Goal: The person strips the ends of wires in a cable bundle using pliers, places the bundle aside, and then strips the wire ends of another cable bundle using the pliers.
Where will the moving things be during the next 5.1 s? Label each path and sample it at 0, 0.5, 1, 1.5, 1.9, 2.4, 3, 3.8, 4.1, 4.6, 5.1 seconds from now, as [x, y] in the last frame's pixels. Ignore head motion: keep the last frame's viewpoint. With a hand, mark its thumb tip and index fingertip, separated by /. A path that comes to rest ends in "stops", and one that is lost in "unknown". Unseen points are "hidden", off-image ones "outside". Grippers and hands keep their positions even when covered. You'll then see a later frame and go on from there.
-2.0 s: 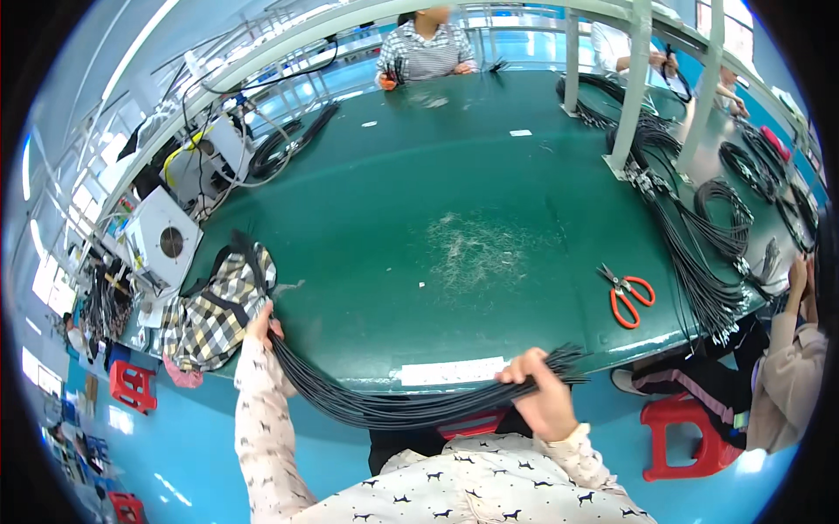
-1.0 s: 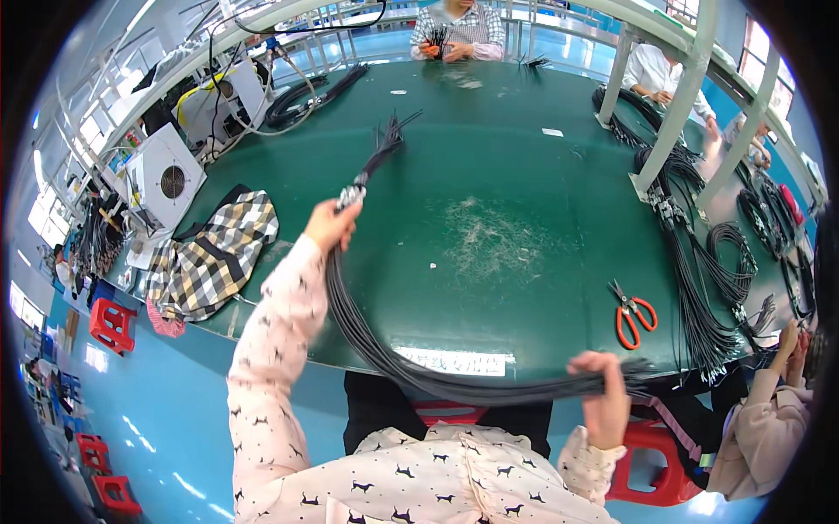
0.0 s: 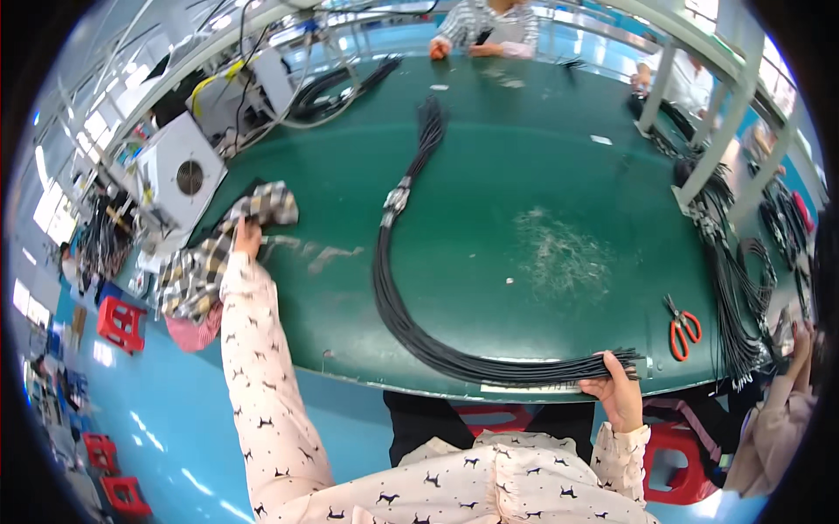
black cable bundle: [391, 308] [433, 313] [425, 293] [393, 268] [396, 275] [429, 258] [451, 255] [444, 259] [461, 260] [472, 256] [472, 255]
orange-handled pliers: [680, 325] [680, 325] [680, 325] [680, 325] [687, 336] [649, 277] [649, 247] [635, 245] [631, 241] [637, 250] [601, 277]
checkered cloth: [220, 252] [443, 219] stops
left hand: [285, 224]/[277, 214] [304, 306]/[304, 287] [546, 381]/[557, 344] [497, 316]/[496, 298] [527, 312]/[524, 296] [561, 294]/[556, 278] [577, 291]/[581, 271] [539, 281]/[542, 274] [548, 283]/[546, 280] [578, 272]/[577, 274] [575, 278]/[569, 283]
right hand: [617, 356]/[605, 355] [624, 356]/[612, 354] [614, 355]/[603, 354] [616, 341]/[610, 332] [696, 343]/[704, 332] [645, 276]/[639, 285] [642, 242]/[636, 251] [634, 245]/[635, 252] [632, 244]/[633, 250] [633, 251]/[628, 259] [596, 281]/[598, 279]

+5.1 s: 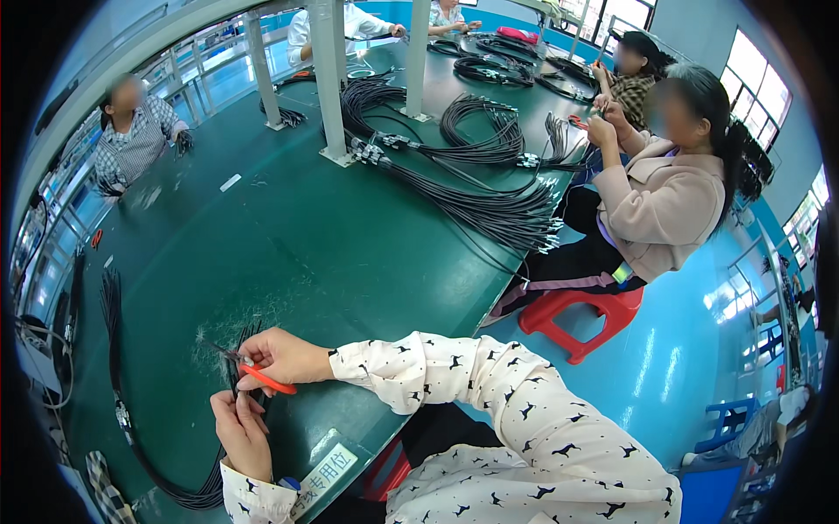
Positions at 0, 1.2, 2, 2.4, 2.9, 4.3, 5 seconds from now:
black cable bundle: [164, 485] [164, 487] [166, 488] [166, 489] [167, 491] [170, 496] [170, 505]
orange-handled pliers: [252, 369] [249, 374] [250, 373] [250, 375] [252, 372] [254, 390] [244, 403]
left hand: [238, 396]/[241, 402] [242, 402]/[243, 401] [244, 400]/[243, 400] [237, 398]/[238, 400] [248, 389]/[253, 391] [206, 380]/[213, 379] [217, 378]/[224, 377]
right hand: [244, 388]/[248, 378] [243, 389]/[247, 376] [245, 387]/[248, 375] [243, 387]/[247, 376] [244, 382]/[249, 372] [246, 397]/[284, 398] [254, 382]/[292, 400]

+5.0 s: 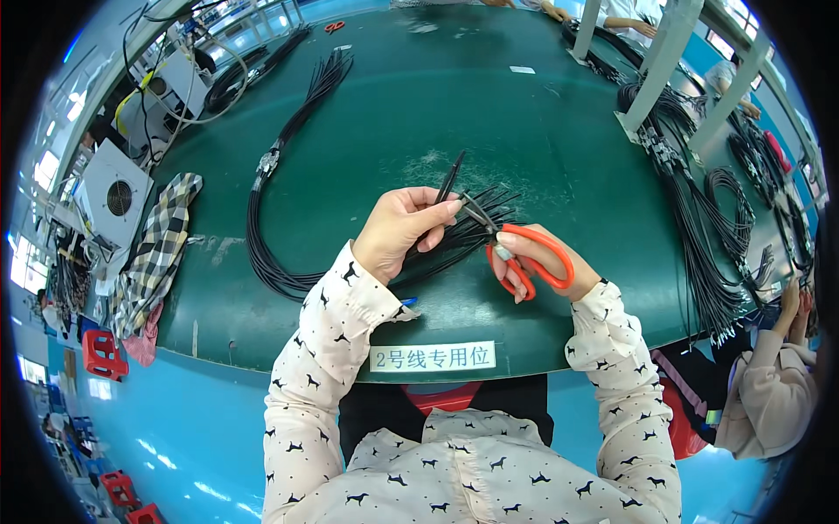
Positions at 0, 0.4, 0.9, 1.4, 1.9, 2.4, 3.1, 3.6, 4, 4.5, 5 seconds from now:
orange-handled pliers: [509, 245] [515, 238] [528, 233] [505, 253] stops
left hand: [457, 202]/[456, 207] [452, 206]/[460, 206] [448, 204]/[453, 206] [463, 219]/[455, 218] [467, 227]/[460, 222] [467, 221]/[465, 227] [466, 226]/[457, 222] [466, 226]/[460, 223] stops
right hand: [501, 235]/[509, 276] [509, 221]/[510, 264] [510, 222]/[516, 251] [491, 257]/[502, 278] [485, 256]/[498, 273] [486, 251]/[499, 273] [489, 250]/[499, 280] [494, 242]/[496, 280] stops

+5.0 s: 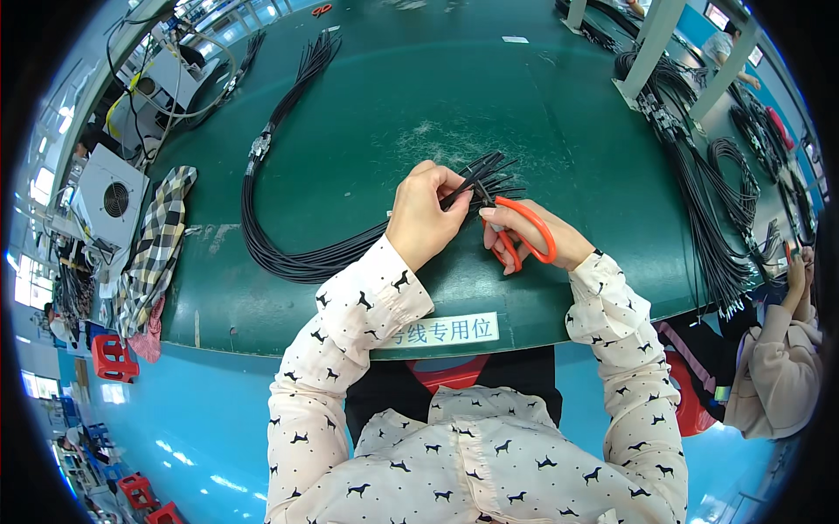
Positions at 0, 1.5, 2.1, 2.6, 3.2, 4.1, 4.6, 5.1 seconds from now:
black cable bundle: [261, 253] [261, 252] [260, 254] [260, 251] [258, 245] [276, 219] [277, 224] [271, 225]
orange-handled pliers: [505, 221] [501, 216] [501, 218] [506, 225] [534, 182] [484, 212] [491, 216] [495, 205]
left hand: [466, 195]/[462, 191] [460, 186]/[453, 179] [454, 179]/[462, 190] [446, 185]/[463, 208] [457, 187]/[472, 208] [467, 226]/[468, 234] [466, 225]/[475, 231] [460, 213]/[463, 207]
right hand: [486, 208]/[499, 248] [475, 205]/[494, 238] [476, 213]/[503, 237] [480, 237]/[509, 216] [502, 191]/[503, 173] [480, 234]/[483, 209] [486, 231]/[491, 209] [493, 215]/[500, 198]

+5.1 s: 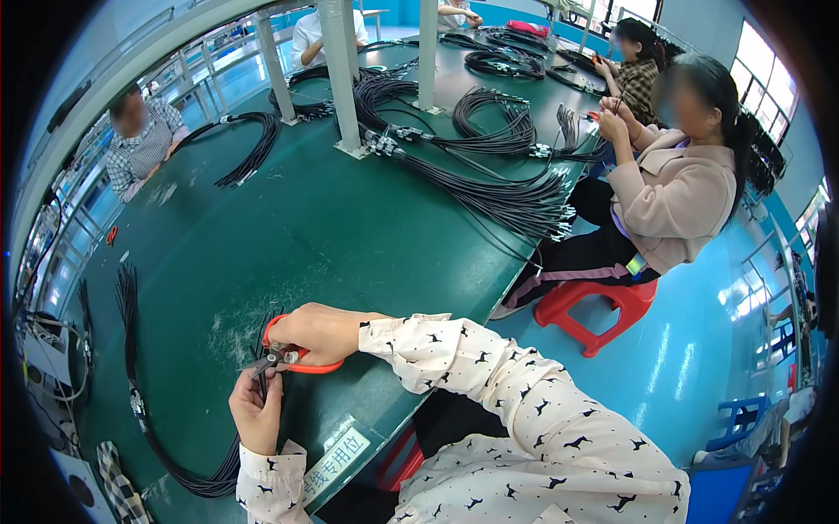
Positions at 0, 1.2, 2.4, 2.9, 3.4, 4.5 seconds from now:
black cable bundle: [176, 470] [179, 486] [177, 487] [176, 486] [180, 481] [185, 485]
orange-handled pliers: [286, 356] [299, 361] [305, 362] [310, 336] [301, 338] [328, 384]
left hand: [275, 376]/[274, 370] [235, 369]/[248, 367] [256, 383]/[273, 385] [263, 380]/[280, 382] [278, 373]/[289, 373] [320, 413]/[330, 413]
right hand: [290, 364]/[286, 348] [281, 374]/[314, 376] [307, 393]/[299, 358] [319, 359]/[300, 333] [285, 362]/[289, 361] [316, 407]/[328, 408]

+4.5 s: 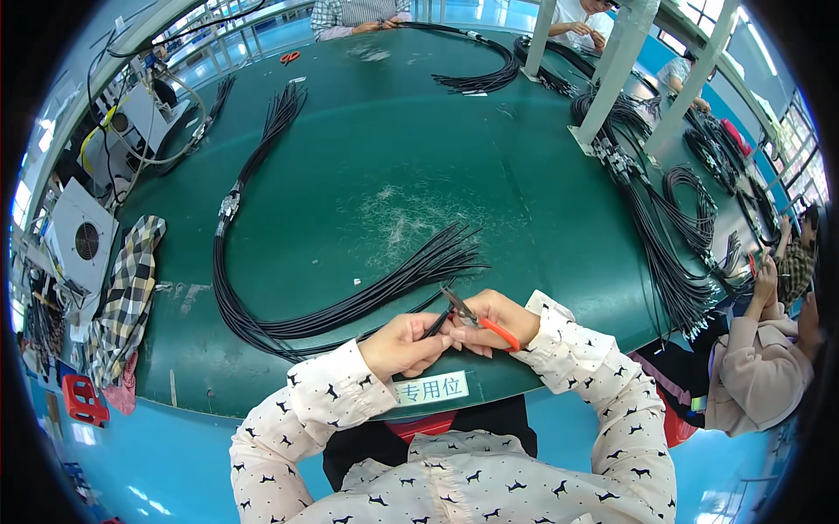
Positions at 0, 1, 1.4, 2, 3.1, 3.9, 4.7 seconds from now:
orange-handled pliers: [480, 322] [491, 340] [491, 331] [511, 260] [493, 302] [481, 304] [484, 295]
left hand: [449, 342]/[456, 347] [452, 357]/[464, 360] [454, 349]/[465, 355] [426, 291]/[433, 298] [437, 285]/[431, 289] [446, 287]/[438, 289] [441, 287]/[452, 294]
right hand: [454, 335]/[459, 342] [462, 353]/[475, 363] [469, 342]/[478, 351] [486, 259]/[487, 268] [467, 315]/[503, 319] [455, 309]/[485, 327] [482, 306]/[492, 287]

